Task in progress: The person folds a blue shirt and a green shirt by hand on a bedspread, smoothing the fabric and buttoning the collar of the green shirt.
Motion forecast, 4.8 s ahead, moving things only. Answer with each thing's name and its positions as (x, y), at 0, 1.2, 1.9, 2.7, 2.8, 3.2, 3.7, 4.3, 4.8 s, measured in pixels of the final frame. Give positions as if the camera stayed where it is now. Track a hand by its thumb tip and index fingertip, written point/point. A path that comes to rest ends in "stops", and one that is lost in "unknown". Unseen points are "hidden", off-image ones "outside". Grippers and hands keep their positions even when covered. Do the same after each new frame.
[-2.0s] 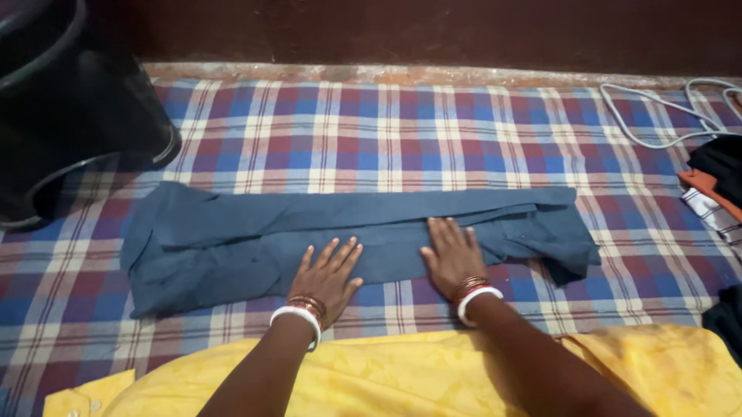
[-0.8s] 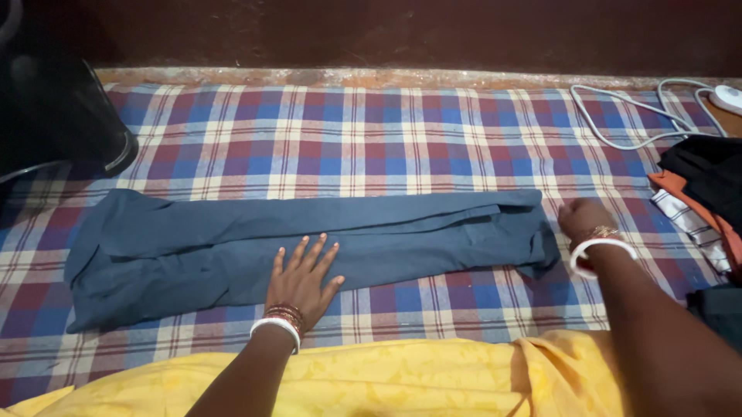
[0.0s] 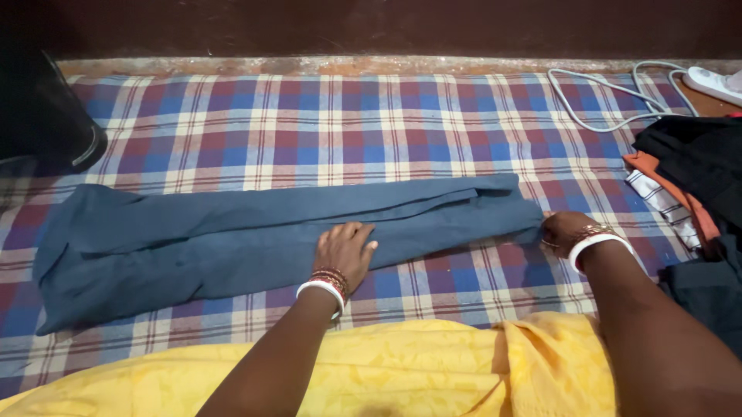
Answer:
dark blue shirt: (290, 240) (318, 237) (326, 242) (334, 238) (335, 238) (337, 238) (332, 237) stops
left hand: (375, 241)/(371, 225) (276, 231)/(264, 199) (245, 233)/(223, 201) (146, 225)/(113, 209) (139, 227)/(112, 209) (198, 215)/(193, 226) (186, 272)/(180, 274) (117, 264)/(114, 272) (116, 242)/(89, 238)
right hand: (543, 242)/(549, 238) (418, 218)/(429, 190) (329, 233)/(343, 199) (338, 234)/(348, 200) stops

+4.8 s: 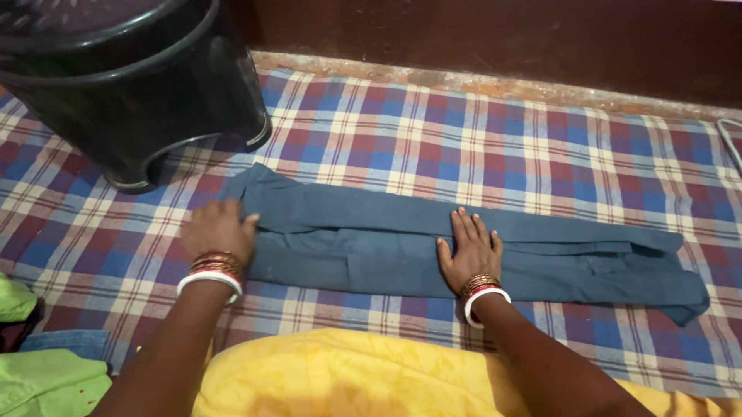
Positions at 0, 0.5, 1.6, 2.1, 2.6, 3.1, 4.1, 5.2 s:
dark blue shirt: (438, 248) (431, 244) (416, 245) (399, 243) (373, 237) (361, 239) (363, 241) (426, 230)
left hand: (258, 216)/(238, 208) (424, 238)/(418, 206) (412, 237)/(411, 208) (413, 237)/(412, 207) (417, 237)/(413, 209) (408, 244)/(403, 222) (249, 219)/(209, 232) (492, 270)/(477, 229)
right hand: (442, 240)/(456, 210) (440, 237)/(454, 208) (593, 229)/(633, 223) (610, 227)/(631, 225) (446, 210)/(455, 193) (449, 236)/(469, 207) (383, 237)/(399, 207) (490, 227)/(483, 221)

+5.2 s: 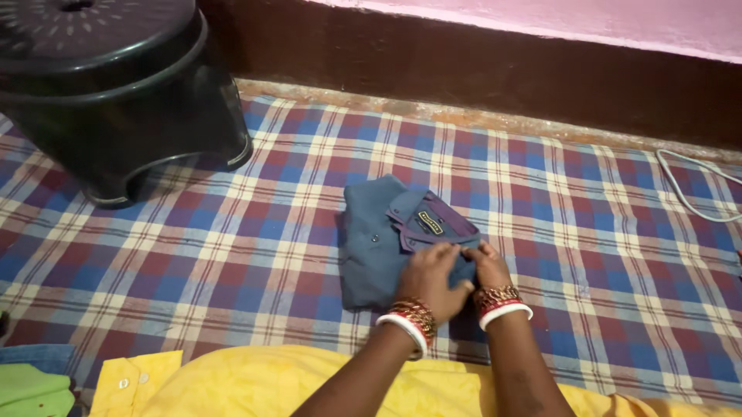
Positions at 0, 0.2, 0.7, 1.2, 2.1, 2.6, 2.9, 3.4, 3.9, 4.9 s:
dark blue shirt: (406, 246) (409, 247) (401, 243) (394, 238) (389, 254) (397, 258) (399, 265) (397, 260) (398, 269) (391, 257)
left hand: (467, 284)/(454, 244) (382, 251)/(341, 233) (348, 212)/(309, 202) (384, 265)/(383, 274) (366, 274)/(347, 292) (372, 272)/(363, 281) (361, 271)/(355, 277) (350, 204)/(327, 196) (402, 238)/(397, 206) (362, 279)/(346, 275)
right hand: (466, 243)/(461, 237) (489, 244)/(492, 236) (471, 244)/(494, 247) (451, 241)/(455, 246) (421, 244)/(437, 219) (440, 238)/(438, 241) (442, 245)/(450, 220) (443, 245)/(460, 227) (408, 225)/(420, 200) (419, 257)/(430, 234)

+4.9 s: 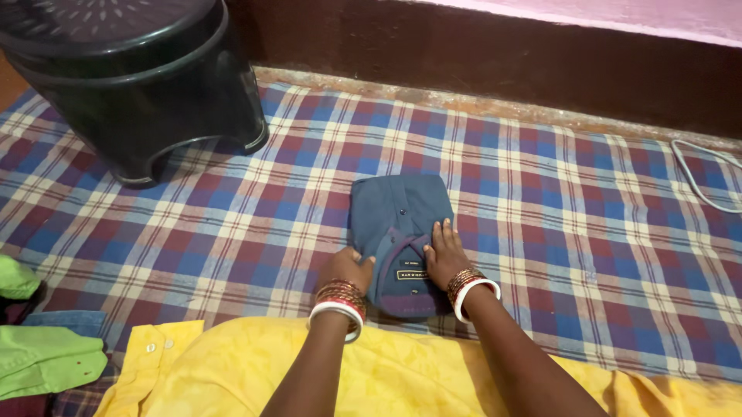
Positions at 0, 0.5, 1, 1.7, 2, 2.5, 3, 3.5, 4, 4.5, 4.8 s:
dark blue shirt: (401, 243) (403, 244) (404, 248) (406, 251) (410, 255) (406, 260) (406, 261) (263, 43) (163, 34) (149, 18) outside
left hand: (373, 262)/(357, 259) (359, 276)/(342, 260) (400, 250)/(380, 220) (369, 228)/(352, 221) (390, 218)/(370, 193) (392, 229)/(376, 199) (372, 237)/(355, 236) outside/(172, 1) (110, 36)/outside (88, 13)/outside (77, 26)/outside
right hand: (428, 245)/(439, 223) (426, 246)/(439, 220) (415, 247)/(431, 222) (437, 233)/(455, 227) (442, 215)/(460, 195) (412, 212)/(427, 186) (427, 247)/(444, 247) (285, 3)/(287, 0) (186, 25)/outside (159, 2)/outside (180, 22)/outside

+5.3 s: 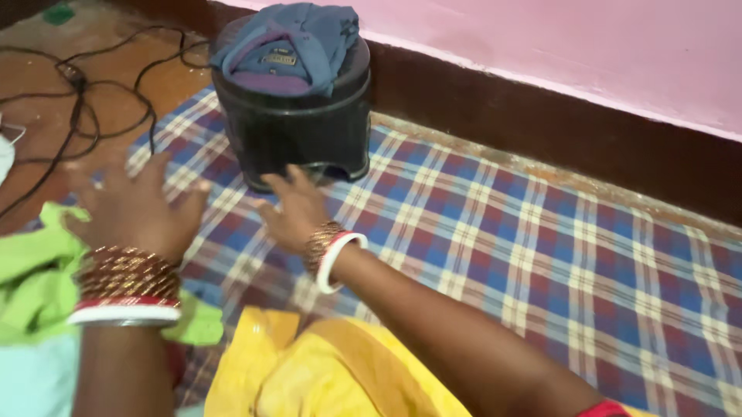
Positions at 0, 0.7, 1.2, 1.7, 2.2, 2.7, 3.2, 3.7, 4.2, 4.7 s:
mint green shirt: (37, 376) (3, 336) outside outside (580, 308) (510, 324) (529, 319) (536, 317) (535, 310) (540, 309)
left hand: (204, 191)/(162, 160) (41, 368)/outside outside (388, 216)/(383, 163) (456, 294)/(499, 260) (466, 363)/(465, 308) (484, 321)/(477, 281) (506, 294)/(509, 273) (489, 307)/(449, 267) (490, 293)/(461, 268)
right hand: (259, 206)/(269, 175) (141, 350)/(139, 296) outside/(147, 389) (351, 157)/(290, 158) (698, 238)/(662, 237) (525, 325)/(530, 285) (584, 292)/(570, 278) (543, 302)/(552, 256) (601, 297)/(617, 254) (620, 299)/(626, 272)

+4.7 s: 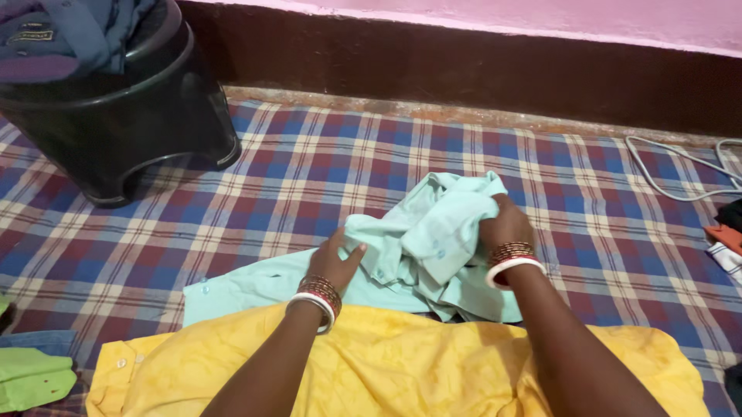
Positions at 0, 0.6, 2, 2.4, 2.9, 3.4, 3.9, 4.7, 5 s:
mint green shirt: (420, 249) (405, 262) (403, 251) (421, 233) (403, 237) (401, 241) (391, 263) stops
left hand: (370, 246)/(346, 229) (349, 250)/(346, 240) (402, 261)/(385, 230) (368, 268)/(385, 261) (315, 221)/(325, 216) (367, 268)/(376, 263) (376, 288)/(376, 278) (388, 267)/(380, 272) (387, 260)/(381, 268)
right hand: (486, 221)/(491, 195) (449, 245)/(450, 237) (432, 263)/(444, 228) (501, 209)/(512, 176) (475, 247)/(463, 230) (445, 274)/(430, 259) (405, 268)/(409, 270) (399, 266)/(400, 265) (395, 265)/(399, 268)

